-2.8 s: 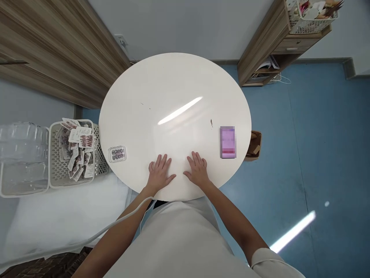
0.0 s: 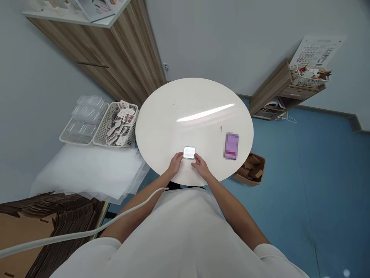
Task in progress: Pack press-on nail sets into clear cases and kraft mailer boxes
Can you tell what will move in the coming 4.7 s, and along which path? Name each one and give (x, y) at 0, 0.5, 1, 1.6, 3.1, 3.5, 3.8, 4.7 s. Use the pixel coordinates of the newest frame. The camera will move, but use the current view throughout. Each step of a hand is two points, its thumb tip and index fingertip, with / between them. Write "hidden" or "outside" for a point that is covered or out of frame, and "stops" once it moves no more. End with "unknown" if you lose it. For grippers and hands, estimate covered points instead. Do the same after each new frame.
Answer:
clear case of press-on nails: (189, 153) (188, 155) (188, 155) (188, 155) (188, 162) (187, 162) (187, 163) (182, 163)
white foam wrapping sheet: (190, 147) (190, 147) (190, 147) (188, 152) (188, 153) (190, 153) (190, 154) (187, 158)
left hand: (182, 156)/(184, 153) (183, 162)/(181, 154) (173, 167)/(176, 168) (170, 175)/(171, 172) (171, 161)/(175, 158) (179, 171)/(184, 165) (180, 170)/(185, 165) (176, 159)/(178, 158)
right hand: (192, 163)/(194, 153) (192, 167)/(194, 156) (199, 170)/(196, 170) (194, 178)/(192, 180) (200, 166)/(200, 162) (191, 171)/(190, 165) (189, 172)/(189, 165) (188, 162)/(188, 159)

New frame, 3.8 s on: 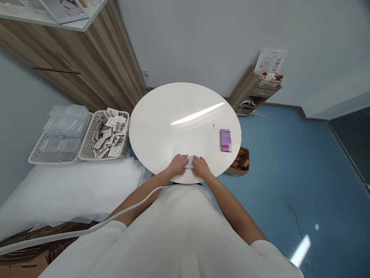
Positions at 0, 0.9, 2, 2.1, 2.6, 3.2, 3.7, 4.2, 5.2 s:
white foam wrapping sheet: (188, 154) (185, 158) (188, 160) (188, 160) (188, 159) (188, 158) (185, 154) (183, 154) (180, 158)
left hand: (185, 170)/(188, 164) (180, 160)/(180, 159) (184, 169)/(188, 163) (184, 170)/(190, 165) (184, 169)/(190, 164) (185, 168)/(191, 164) (186, 168)/(192, 159) (187, 173)/(190, 166) (178, 162)/(172, 159)
right hand: (193, 170)/(192, 164) (192, 160)/(190, 158) (200, 163)/(199, 159) (200, 164)/(201, 158) (196, 162)/(199, 157) (199, 162)/(199, 163) (194, 155)/(194, 156) (192, 161)/(190, 156) (188, 167)/(188, 158)

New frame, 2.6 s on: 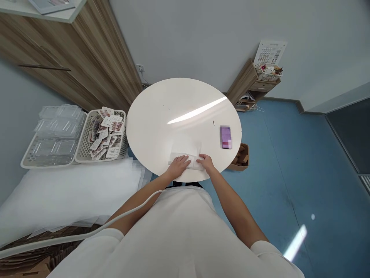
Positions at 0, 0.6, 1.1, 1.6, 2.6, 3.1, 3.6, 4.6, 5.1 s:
white foam wrapping sheet: (188, 157) (188, 156) (185, 152) (183, 153) (180, 156) (187, 155) (187, 152) (187, 155) (186, 165)
left hand: (185, 167)/(191, 162) (185, 167)/(191, 162) (187, 166)/(192, 157) (188, 172)/(191, 164) (178, 161)/(172, 158) (185, 162)/(183, 162) (189, 171)/(191, 166) (184, 169)/(187, 157) (180, 173)/(185, 168)
right hand: (197, 160)/(200, 155) (200, 160)/(200, 160) (195, 153)/(195, 154) (193, 159)/(191, 154) (188, 166)/(189, 156) (187, 166)/(189, 156) (191, 158)/(190, 156) (190, 168)/(186, 156) (190, 179)/(185, 168)

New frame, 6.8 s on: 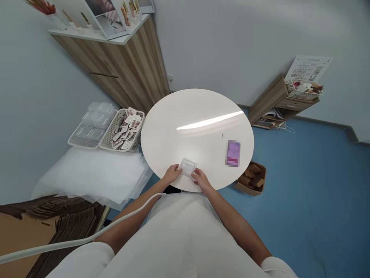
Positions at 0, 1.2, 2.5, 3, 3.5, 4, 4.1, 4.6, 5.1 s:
white foam wrapping sheet: (187, 168) (151, 140) stops
kraft mailer box: (23, 236) (23, 236) (23, 236) (23, 236) (26, 241) (21, 242) (17, 242) (8, 242) (6, 242)
left hand: (182, 170)/(181, 168) (148, 149)/(146, 142) (124, 194)/(124, 188) (37, 268)/(34, 257) (37, 270)/(30, 268) (14, 276)/(25, 273) (12, 277)/(26, 273) outside outside
right hand: (192, 174)/(195, 169) (149, 146)/(156, 140) (142, 184)/(144, 181) (70, 223)/(63, 217) (49, 225)/(45, 220) (28, 223)/(32, 219) (21, 224)/(28, 218) (39, 271)/(52, 253) outside/(21, 224)

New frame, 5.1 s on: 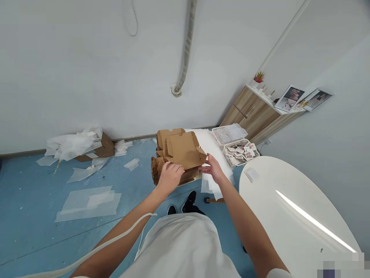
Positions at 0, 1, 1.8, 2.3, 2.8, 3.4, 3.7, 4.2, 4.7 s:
kraft mailer box: (184, 151) (268, 196) (277, 228) (275, 224) (271, 223) (274, 221) (273, 222) (272, 221) (266, 219)
right hand: (207, 157)/(204, 155) (302, 219)/(295, 209) (308, 274)/(298, 268) (299, 262)/(302, 262) (301, 234)/(295, 233) (300, 241)/(302, 245) (297, 243)/(299, 247) (287, 244)/(301, 236) (273, 248)/(288, 232)

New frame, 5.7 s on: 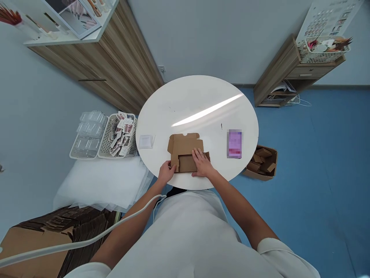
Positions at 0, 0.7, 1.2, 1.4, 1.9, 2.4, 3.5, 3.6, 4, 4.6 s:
kraft mailer box: (186, 154) (186, 155) (185, 154) (186, 154) (186, 154) (188, 154) (193, 149) (194, 146) (195, 141) (190, 141)
left hand: (175, 166)/(173, 163) (174, 168)/(173, 164) (180, 177)/(176, 152) (181, 176)/(177, 152) (184, 178)/(178, 153) (184, 178)/(180, 153) (182, 165)/(180, 158) (182, 162)/(181, 155) (183, 161)/(180, 153) (145, 149)/(140, 145)
right hand: (192, 176)/(192, 151) (193, 177)/(192, 151) (193, 176)/(192, 151) (198, 166)/(207, 150) (200, 165)/(202, 158) (204, 165)/(204, 159) unknown

